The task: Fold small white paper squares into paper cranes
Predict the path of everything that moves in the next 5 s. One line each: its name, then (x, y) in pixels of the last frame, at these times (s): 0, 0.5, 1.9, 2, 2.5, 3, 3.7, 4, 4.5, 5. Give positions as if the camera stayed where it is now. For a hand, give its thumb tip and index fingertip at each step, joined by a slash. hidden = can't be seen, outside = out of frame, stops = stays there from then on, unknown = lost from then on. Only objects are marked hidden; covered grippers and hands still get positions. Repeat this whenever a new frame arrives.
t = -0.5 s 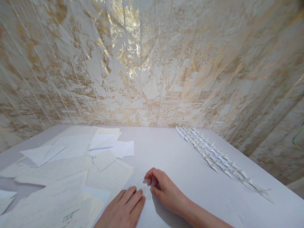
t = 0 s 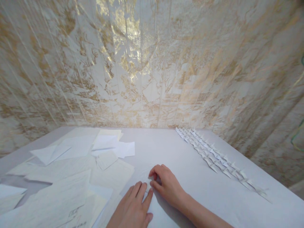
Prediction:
left hand: (149, 213)/(152, 191) (143, 192)/(148, 194) (145, 184)/(146, 192) (145, 183)/(145, 191) (144, 182)/(145, 190) (143, 185)/(144, 190) (141, 184)/(146, 186) (143, 186)/(147, 186) (143, 188)/(147, 189) (143, 182)/(144, 182)
right hand: (156, 183)/(150, 178) (157, 195)/(152, 199) (160, 200)/(151, 203) (160, 201)/(151, 203) (157, 200)/(151, 202) (155, 201)/(149, 201) (155, 201)/(149, 201) (155, 201)/(149, 202) (164, 192)/(154, 190) (153, 189)/(151, 191)

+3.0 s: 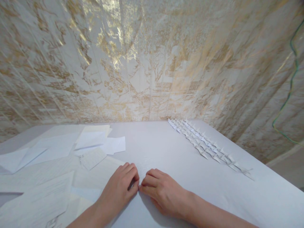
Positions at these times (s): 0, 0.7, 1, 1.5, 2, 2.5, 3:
left hand: (134, 181)/(136, 185) (132, 180)/(137, 181) (134, 182)/(139, 181) (134, 184)/(138, 185) (134, 178)/(134, 178) (129, 192)/(139, 190) (133, 211)/(138, 195)
right hand: (147, 195)/(141, 196) (147, 195)/(141, 196) (148, 195)/(141, 197) (156, 185)/(146, 185) (145, 183)/(143, 186) (142, 187)/(145, 188) (148, 183)/(143, 187)

